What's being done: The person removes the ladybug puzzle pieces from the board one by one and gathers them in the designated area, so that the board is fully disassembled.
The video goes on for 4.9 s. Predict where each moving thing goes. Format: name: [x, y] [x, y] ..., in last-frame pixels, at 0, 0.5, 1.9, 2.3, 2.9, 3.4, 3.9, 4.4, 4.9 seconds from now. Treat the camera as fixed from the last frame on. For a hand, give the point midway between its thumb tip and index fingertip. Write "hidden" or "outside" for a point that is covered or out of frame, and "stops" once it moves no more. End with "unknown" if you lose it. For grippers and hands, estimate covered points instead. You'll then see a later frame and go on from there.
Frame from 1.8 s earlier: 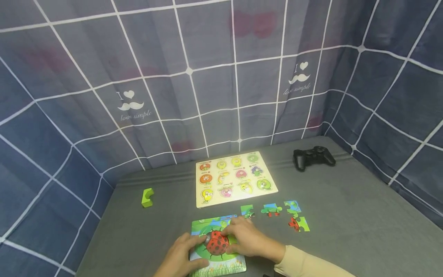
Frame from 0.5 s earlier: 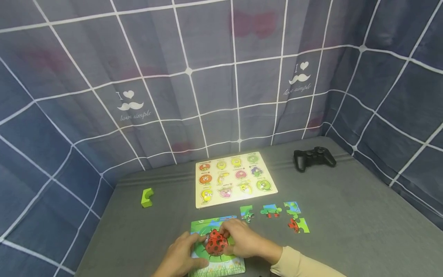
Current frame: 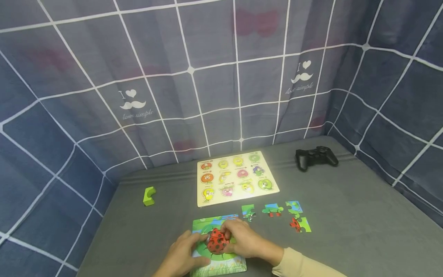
red spotted ladybug body puzzle piece: [218, 240] [218, 240] [291, 223] [283, 226] stops
right hand: [220, 248] [219, 248] [295, 227] [288, 230] [282, 229] [283, 229] [284, 231] stops

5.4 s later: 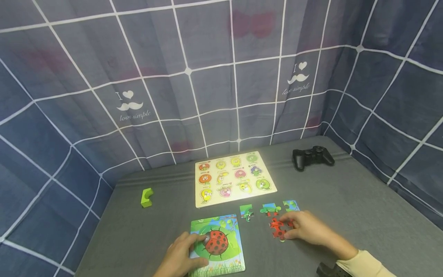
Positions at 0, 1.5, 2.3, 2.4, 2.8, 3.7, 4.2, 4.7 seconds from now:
green puzzle piece with ladybug head: [204, 241] [203, 244] [203, 243] [203, 243] [203, 243] [201, 244] [233, 234] [269, 231]
right hand: [280, 232] [207, 249] [205, 253] [205, 253] [205, 253] [202, 253] [235, 241] [271, 239]

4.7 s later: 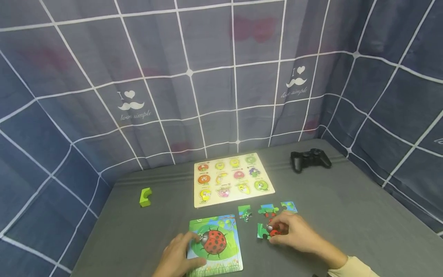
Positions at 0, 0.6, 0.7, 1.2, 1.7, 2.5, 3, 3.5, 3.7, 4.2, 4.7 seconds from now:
green puzzle piece with ladybug head: [267, 231] [252, 235] [251, 234] [250, 235] stops
left hand: [201, 255] [200, 256] [199, 255] [199, 256] [199, 256] [199, 256] [199, 256] [200, 256] [209, 258] [213, 263] [214, 267]
right hand: [268, 238] [254, 240] [253, 239] [252, 240] [253, 239] [252, 237] [251, 238] [233, 244] [228, 251] [229, 259] [229, 259]

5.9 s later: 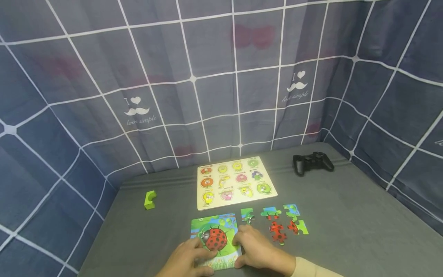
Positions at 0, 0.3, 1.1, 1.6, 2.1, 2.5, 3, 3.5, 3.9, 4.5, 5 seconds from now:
light green corner puzzle piece: [233, 259] [233, 259] [232, 257] [268, 242] [316, 247] [308, 249] stops
right hand: [233, 261] [232, 261] [230, 259] [272, 248] [320, 254] [313, 255] [313, 253] [313, 253] [312, 254] [313, 254] [295, 243]

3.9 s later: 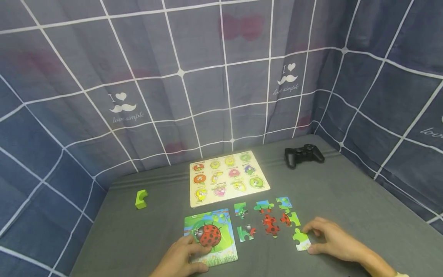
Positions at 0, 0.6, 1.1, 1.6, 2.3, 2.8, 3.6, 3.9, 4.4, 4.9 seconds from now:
green and white grass edge puzzle piece: [213, 258] [213, 258] [213, 258] [213, 258] [210, 259] [210, 258] [209, 257] [208, 257] [241, 243] [285, 234]
left hand: [207, 263] [204, 258] [201, 260] [201, 259] [200, 253] [199, 257] [200, 260] [199, 261] [195, 268] [191, 266]
right hand: [305, 245] [306, 246] [289, 236] [215, 251] [216, 259] [215, 259] [212, 262] [212, 262] [243, 248] [289, 239]

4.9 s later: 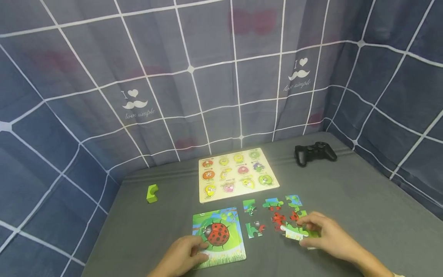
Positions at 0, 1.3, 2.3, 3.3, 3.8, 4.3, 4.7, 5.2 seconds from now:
green and white grass edge puzzle piece: [294, 232] [289, 244] [287, 243] [286, 243] [290, 248] stops
right hand: [298, 238] [293, 248] [292, 247] [290, 247] [293, 252] stops

